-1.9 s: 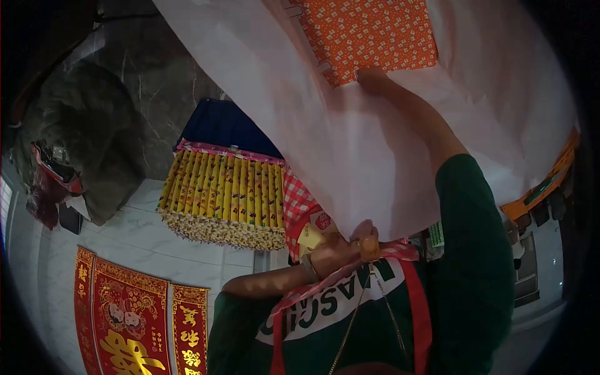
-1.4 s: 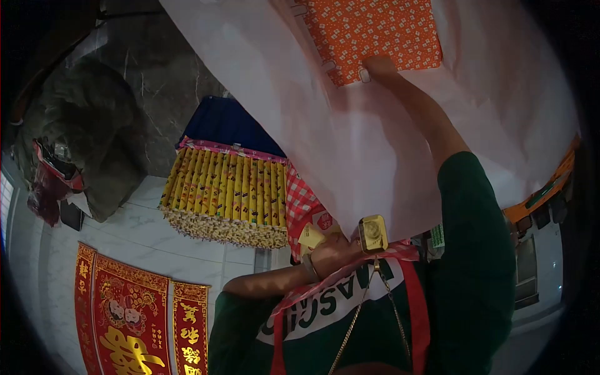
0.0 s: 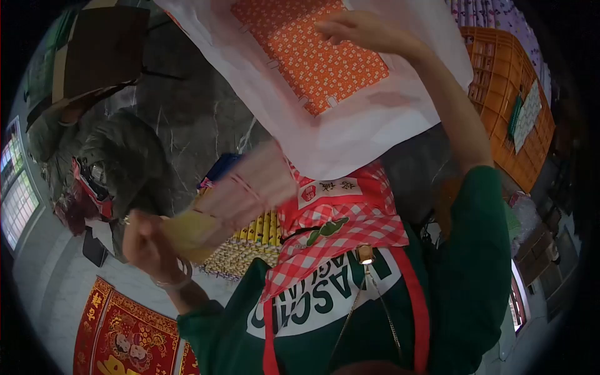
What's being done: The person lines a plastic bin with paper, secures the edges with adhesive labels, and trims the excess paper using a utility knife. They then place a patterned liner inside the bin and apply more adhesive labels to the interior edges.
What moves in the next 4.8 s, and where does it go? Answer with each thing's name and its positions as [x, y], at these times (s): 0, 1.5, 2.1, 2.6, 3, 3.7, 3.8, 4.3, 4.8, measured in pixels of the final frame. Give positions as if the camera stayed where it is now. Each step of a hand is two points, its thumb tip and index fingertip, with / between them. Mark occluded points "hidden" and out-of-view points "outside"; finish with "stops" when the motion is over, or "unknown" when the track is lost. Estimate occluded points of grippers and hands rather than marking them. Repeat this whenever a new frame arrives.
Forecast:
yellow-backed sheet of red-bordered labels: [230, 202] [260, 97] [157, 174] [259, 170] [257, 167] [256, 165] [255, 164] [252, 164] hidden
red-bordered white adhesive label: hidden [313, 101] [358, 52] [354, 83] stops
left hand: [161, 225]/[164, 216] [319, 135]/[316, 120] [166, 189]/[165, 178] [267, 175]/[265, 176] [275, 175]/[277, 176] [276, 170]/[279, 171] stops
right hand: [323, 39]/[324, 37] [343, 125]/[344, 113] [369, 48]/[372, 46] [355, 85]/[360, 81] [360, 84]/[363, 78] [360, 87]/[362, 86] stops

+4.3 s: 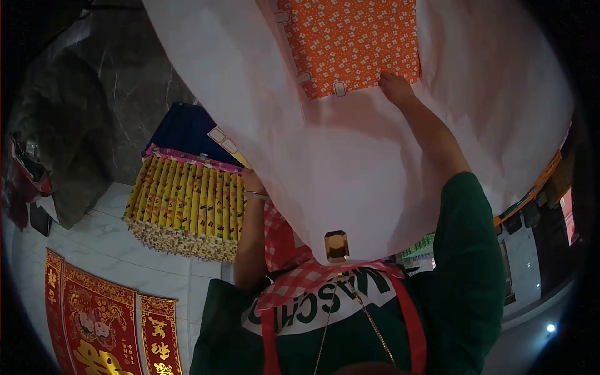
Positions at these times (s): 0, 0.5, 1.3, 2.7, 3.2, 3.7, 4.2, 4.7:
yellow-backed sheet of red-bordered labels: [228, 145] hidden hidden hidden [117, 349] outside outside hidden
right hand: [382, 85]/[383, 82] [384, 83]/[382, 80] [392, 75]/[390, 74] [394, 73]/[398, 70] [491, 121]/[424, 92] outside unknown

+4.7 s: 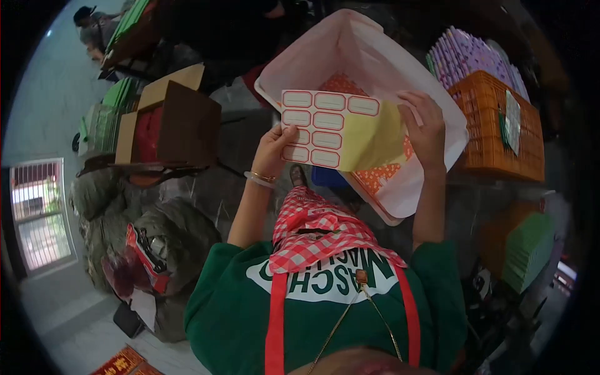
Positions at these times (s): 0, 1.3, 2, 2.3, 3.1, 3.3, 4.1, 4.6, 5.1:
yellow-backed sheet of red-bordered labels: [341, 131] [396, 166] [406, 193] [396, 191] [406, 194] [403, 191] [394, 192] [349, 146] [292, 91]
red-bordered white adhesive label: hidden [379, 179] hidden hidden [387, 216] [386, 217] [378, 221] [373, 224] [406, 101]
left hand: [292, 128]/[301, 126] [380, 161]/[383, 168] [380, 202]/[376, 207] [369, 193]/[367, 199] [374, 197]/[375, 204] [376, 206]/[376, 209] [380, 216]/[374, 215] [316, 138]/[321, 133] [276, 78]/[278, 65]
right hand: [406, 108]/[406, 99] [388, 189]/[401, 187] [380, 213]/[388, 215] [372, 208]/[380, 211] [381, 215]/[397, 217] [378, 220]/[393, 219] [377, 223]/[387, 226] [377, 227]/[392, 223] [369, 116]/[410, 119]

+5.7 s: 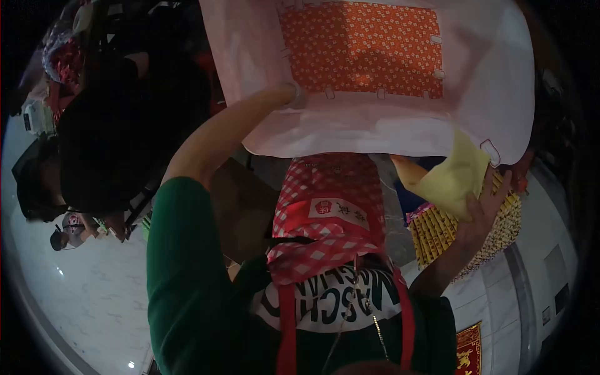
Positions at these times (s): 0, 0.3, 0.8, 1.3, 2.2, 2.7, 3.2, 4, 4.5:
yellow-backed sheet of red-bordered labels: [450, 178] [453, 195] [462, 196] [478, 220] [356, 229] [214, 14] outside outside outside
large white paper liner with orange floral back: [375, 122] [368, 123] [365, 115] [376, 114] [357, 132] stops
red-bordered white adhesive label: [490, 152] [492, 179] [499, 182] [520, 208] hidden outside [377, 20] [382, 3] [386, 8]
left hand: [302, 102]/[305, 99] [282, 129]/[291, 131] [267, 128]/[274, 121] [278, 113]/[275, 110] [343, 145]/[361, 148] outside outside outside outside
right hand: [472, 194]/[505, 169] [473, 214]/[499, 195] [480, 219]/[504, 204] [495, 250]/[520, 235] unknown

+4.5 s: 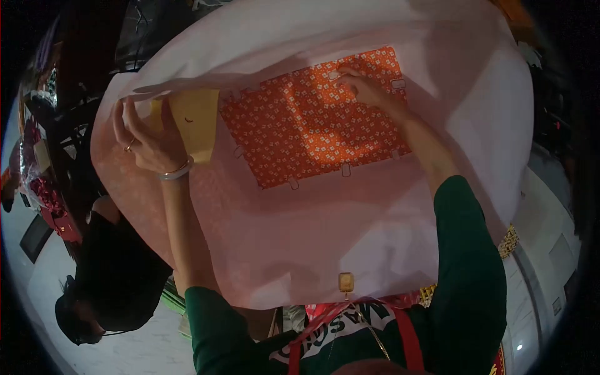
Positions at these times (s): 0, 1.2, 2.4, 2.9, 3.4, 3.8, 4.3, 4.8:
yellow-backed sheet of red-bordered labels: [190, 124] [187, 115] [189, 116] [192, 116] [196, 116] [197, 114] [198, 120] [210, 133]
red-bordered white adhesive label: [335, 75] [318, 63] stops
left hand: [166, 95]/[130, 94] [162, 94]/[132, 92] [162, 94]/[133, 92] [161, 95]/[133, 93] [164, 94]/[134, 92] [165, 92]/[134, 92] [166, 94]/[136, 93] [174, 115]/[149, 111]
right hand: [351, 88]/[339, 86] [325, 72]/[316, 63] [323, 68]/[316, 58] [329, 63]/[327, 55] [334, 56]/[334, 54] [368, 45]/[365, 42] [378, 39]/[380, 40] [356, 55]/[359, 58]

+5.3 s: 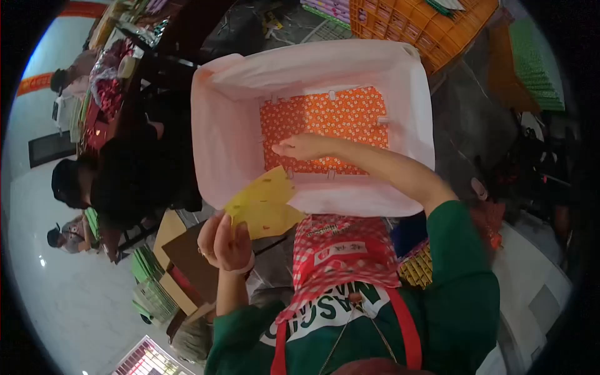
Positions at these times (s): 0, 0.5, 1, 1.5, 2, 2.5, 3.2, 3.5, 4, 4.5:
yellow-backed sheet of red-bordered labels: [264, 206] [332, 273] [454, 176] [451, 117] [472, 146] [454, 118] [466, 35] outside outside outside
large white paper liner with orange floral back: [319, 70] [319, 70] [319, 70] [319, 70] [319, 70] [319, 70] [319, 70] [319, 70] [321, 152] [293, 160]
red-bordered white adhesive label: hidden hidden hidden hidden hidden [474, 148] hidden hidden [489, 25] [452, 53]
left hand: [244, 217]/[228, 213] [314, 285]/[298, 267] [452, 197]/[445, 182] [450, 146]/[453, 136] [461, 161]/[465, 161] [463, 147]/[468, 153] [455, 29]/[457, 29] outside [336, 112]/[335, 113] [306, 140]/[308, 135]
right hand: [281, 153]/[286, 157] [348, 288]/[351, 277] [491, 155]/[486, 128] [489, 113]/[477, 97] [497, 140]/[499, 125] [482, 144]/[481, 141] unknown

